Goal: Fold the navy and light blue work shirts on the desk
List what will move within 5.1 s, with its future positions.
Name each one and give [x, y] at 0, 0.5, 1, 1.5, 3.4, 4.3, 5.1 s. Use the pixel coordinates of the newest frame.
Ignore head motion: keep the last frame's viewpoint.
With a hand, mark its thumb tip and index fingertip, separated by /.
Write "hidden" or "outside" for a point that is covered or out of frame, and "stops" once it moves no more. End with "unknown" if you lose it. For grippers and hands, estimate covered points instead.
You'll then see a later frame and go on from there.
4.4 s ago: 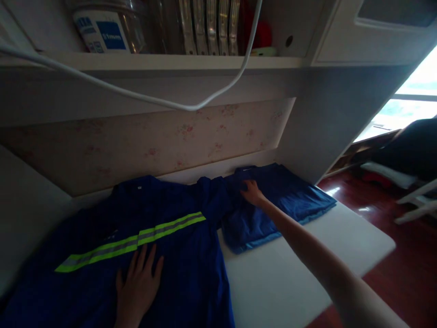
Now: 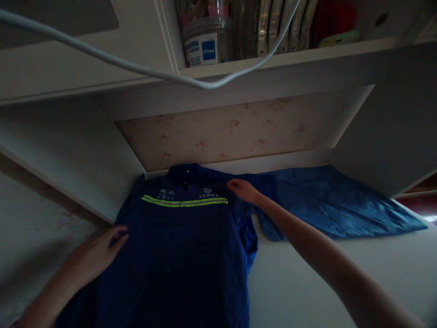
navy work shirt with thin stripe and logo: [181, 260] [186, 234] [184, 218] [185, 223] [262, 205] stops
light blue work shirt: [331, 205] [331, 205] [331, 205] [331, 205] [384, 302] [155, 240] [182, 264]
left hand: [139, 226]/[140, 224] [163, 185]/[168, 181] [189, 211]/[188, 200] [207, 241]/[208, 236] [295, 236]/[296, 236] [53, 141]/[54, 144] [159, 257]/[157, 240]
right hand: [229, 188]/[226, 190] [219, 176]/[218, 177] [270, 170]/[268, 170] [293, 176]/[290, 178] [425, 225]/[407, 224] [258, 134]/[258, 131] [237, 292]/[225, 267]

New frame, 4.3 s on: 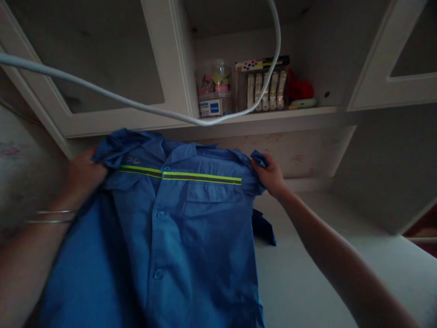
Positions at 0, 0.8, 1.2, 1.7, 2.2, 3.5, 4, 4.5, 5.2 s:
light blue work shirt: [160, 241] [178, 280] [178, 280] [178, 280] [178, 280] [178, 274] [229, 281] [316, 292] [304, 281]
left hand: [111, 157]/[107, 159] [158, 266]/[158, 250] [155, 275]/[153, 265] stops
right hand: [250, 161]/[252, 158] [227, 309]/[218, 283] [234, 314]/[226, 290] [234, 312]/[226, 291] [234, 311]/[227, 292] [231, 212]/[233, 205] [269, 185]/[270, 172] [345, 228]/[342, 217] [280, 219]/[276, 214]

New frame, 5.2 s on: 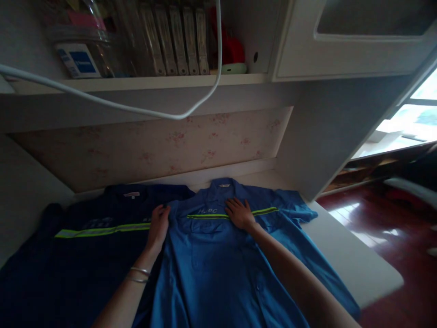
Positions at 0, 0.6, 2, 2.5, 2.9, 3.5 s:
light blue work shirt: [242, 264] [243, 265] [239, 265] [232, 261] [235, 270] [241, 284]
left hand: [168, 209]/[164, 205] [146, 210]/[144, 204] unknown
right hand: [226, 208]/[225, 201] [236, 203]/[235, 199] [296, 204]/[299, 198] [275, 195]/[278, 194] [281, 186]/[282, 185] [255, 200]/[255, 195]

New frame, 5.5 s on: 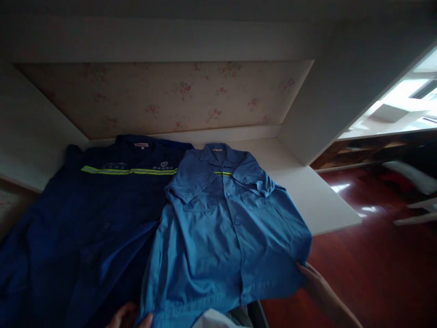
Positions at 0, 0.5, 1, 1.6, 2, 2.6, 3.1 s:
light blue work shirt: [232, 228] [240, 230] [254, 233] [245, 206] [248, 196] [247, 170] [252, 170]

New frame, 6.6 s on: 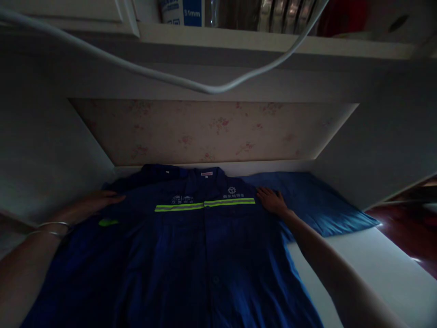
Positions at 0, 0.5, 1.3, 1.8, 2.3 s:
navy work shirt with thin stripe and logo: [208, 260] [210, 268] [214, 279] stops
right hand: [259, 193]/[256, 187] [278, 190]/[279, 194] [262, 179]/[258, 178] [244, 213]/[242, 203] outside

